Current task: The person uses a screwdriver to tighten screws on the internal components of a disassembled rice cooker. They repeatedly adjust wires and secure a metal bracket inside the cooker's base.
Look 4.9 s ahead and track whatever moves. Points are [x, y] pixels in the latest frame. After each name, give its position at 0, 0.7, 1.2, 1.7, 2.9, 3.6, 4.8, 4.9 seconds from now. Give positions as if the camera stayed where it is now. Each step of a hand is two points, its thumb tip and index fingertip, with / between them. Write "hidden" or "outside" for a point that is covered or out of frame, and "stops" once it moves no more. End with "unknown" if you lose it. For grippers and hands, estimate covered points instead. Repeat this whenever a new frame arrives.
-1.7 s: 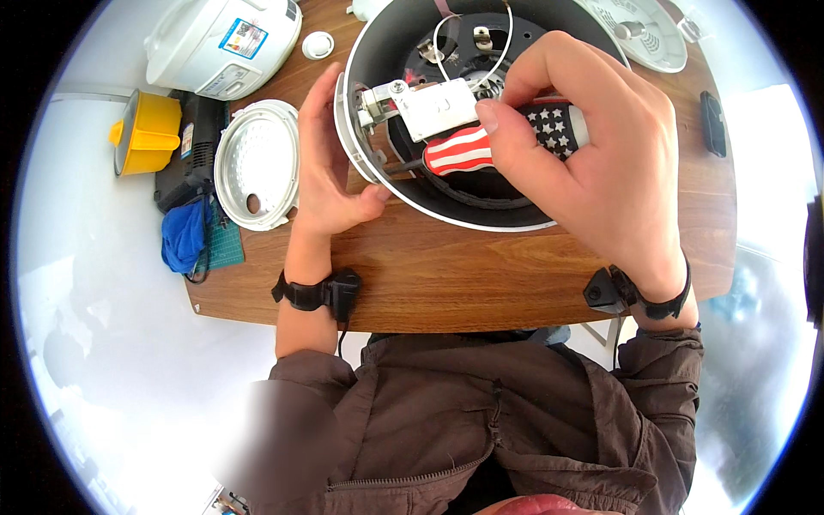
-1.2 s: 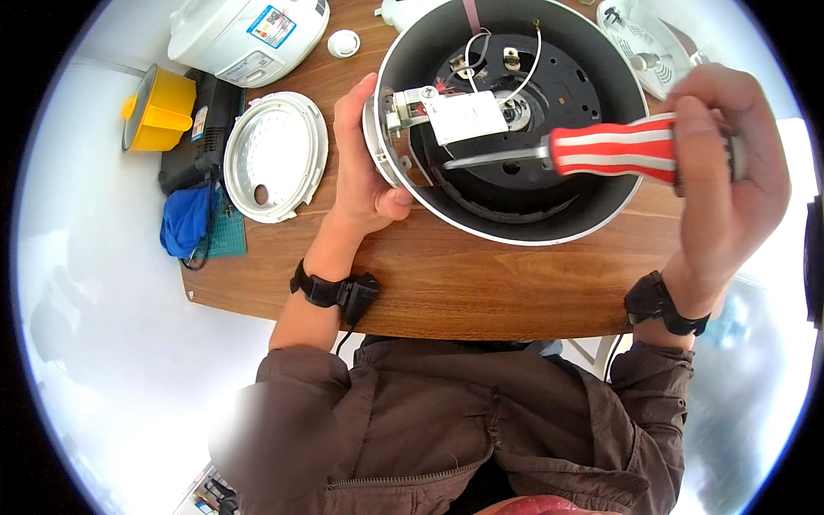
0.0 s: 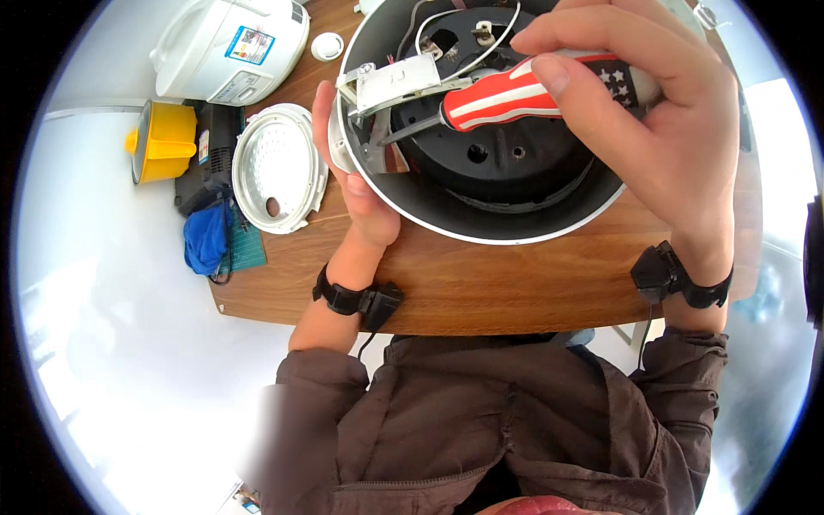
stars-and-stripes screwdriver: [515, 97] [502, 93] [499, 95] [487, 99] [488, 103] [474, 119] [501, 96] [504, 96]
rice cooker inner housing with bracket and wires: [496, 100] [490, 102] [483, 100] [477, 97] [473, 100] [474, 100] [465, 103] [468, 102]
left hand: [353, 174]/[319, 84] [339, 169]/[329, 85] [334, 151]/[337, 80] [339, 153]/[339, 88] [315, 162]/[315, 108] [318, 158]/[319, 102] [356, 168]/[351, 91] [357, 169]/[351, 90]
right hand: [550, 68]/[538, 41] [552, 60]/[539, 41] [555, 63]/[533, 53] [543, 67]/[525, 51] [505, 93]/[512, 62] [499, 118]/[512, 68] [562, 104]/[530, 49] [566, 107]/[533, 51]

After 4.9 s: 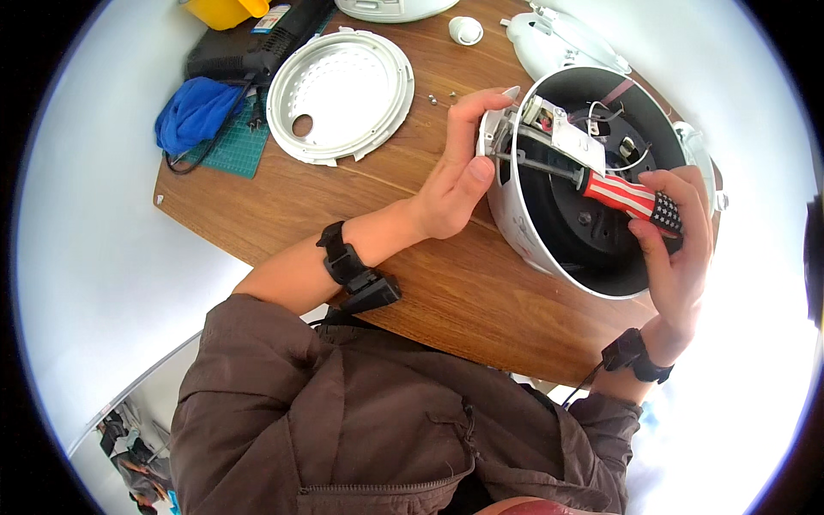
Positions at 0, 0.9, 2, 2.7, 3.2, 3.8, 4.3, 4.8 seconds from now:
left hand: [483, 162]/[500, 94] [480, 157]/[495, 88] [477, 150]/[496, 90] [474, 147]/[492, 89] stops
right hand: [634, 221]/[646, 183] [630, 217]/[647, 176] [632, 212]/[649, 164] [622, 226]/[657, 160] [638, 215]/[661, 153] [634, 217]/[657, 154] [628, 219]/[653, 159] [644, 198]/[653, 156]

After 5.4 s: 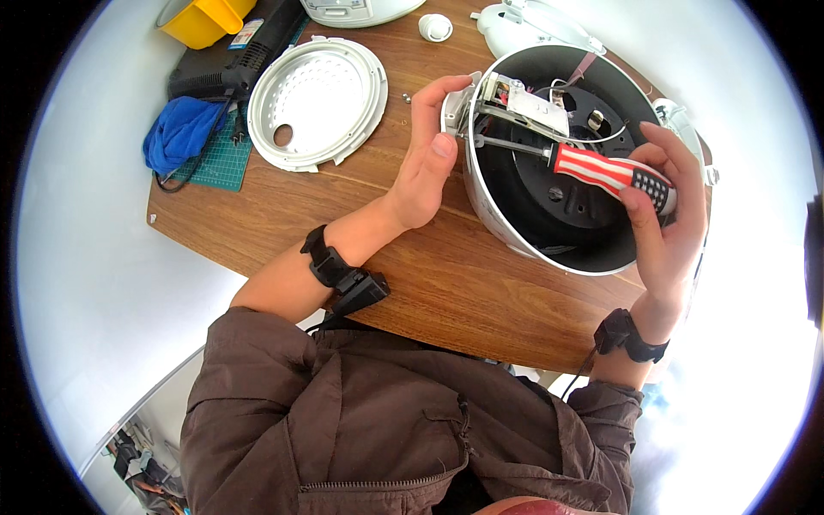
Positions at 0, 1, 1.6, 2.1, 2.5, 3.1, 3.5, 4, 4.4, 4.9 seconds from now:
right hand: [615, 192]/[638, 135] [627, 177]/[641, 126] [627, 184]/[643, 124] [616, 190]/[635, 126] [622, 176]/[622, 127] [613, 188]/[613, 143] [613, 182]/[616, 136] [624, 173]/[633, 115] [611, 187]/[625, 124] [636, 166]/[648, 148]

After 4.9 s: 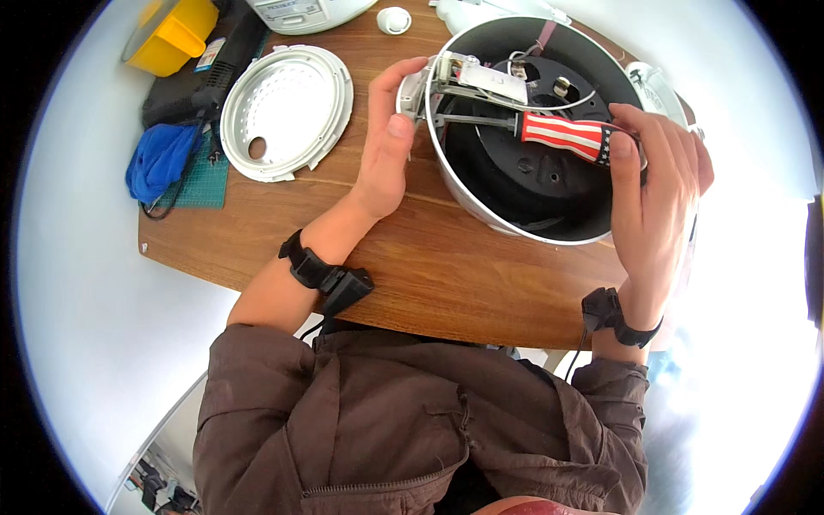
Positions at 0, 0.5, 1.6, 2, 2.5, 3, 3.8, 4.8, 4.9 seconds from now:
stars-and-stripes screwdriver: [543, 130] [551, 130] [558, 124] [568, 127] [576, 131] [570, 131] [543, 135] [546, 136] [549, 140]
left hand: [401, 115]/[420, 60] [395, 118]/[413, 57] [414, 124]/[425, 68] [416, 113]/[429, 92] [412, 121]/[422, 96] [407, 115]/[412, 99] [411, 114]/[410, 95] [414, 137]/[422, 127] [414, 141]/[420, 130]
right hand: [613, 134]/[626, 114] [607, 156]/[640, 130] [614, 162]/[640, 123] [624, 167]/[653, 126] [632, 168]/[660, 130] [624, 168]/[647, 128] [587, 159]/[605, 119] [589, 157]/[608, 118] [596, 159]/[615, 118]

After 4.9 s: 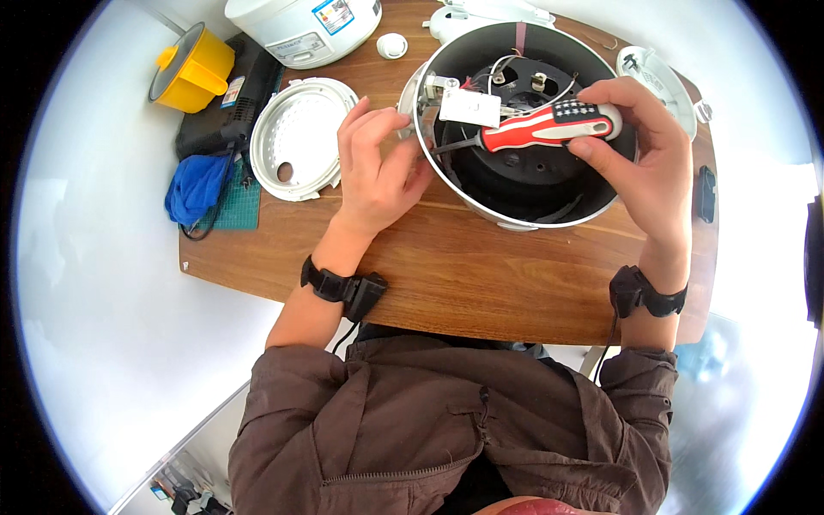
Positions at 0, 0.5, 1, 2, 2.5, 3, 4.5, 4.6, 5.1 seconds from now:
stars-and-stripes screwdriver: [528, 130] [550, 119] [558, 119] [585, 71] [565, 79] [621, 37] [533, 92] stops
left hand: [419, 153]/[420, 142] [394, 149]/[393, 141] [395, 140]/[400, 134] [401, 87]/[430, 59] [402, 95]/[419, 60] stops
right hand: [577, 140]/[586, 96] [615, 117]/[620, 81] [624, 119]/[629, 82] [669, 106]/[681, 71] [627, 109]/[651, 72] [700, 94]/[695, 71] [592, 113]/[608, 89] stops

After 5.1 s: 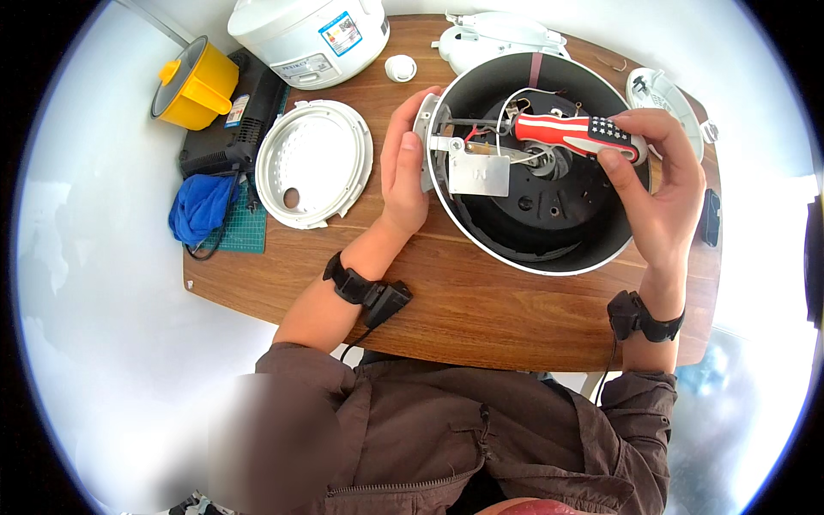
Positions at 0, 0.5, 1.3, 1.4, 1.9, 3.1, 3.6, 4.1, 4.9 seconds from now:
right hand: [604, 150]/[620, 127] [591, 149]/[592, 128] [582, 159]/[583, 106] [583, 151]/[598, 103] [608, 152]/[634, 140] [601, 160]/[613, 119] [591, 170]/[591, 116] [585, 168]/[583, 102] [592, 165]/[587, 101]

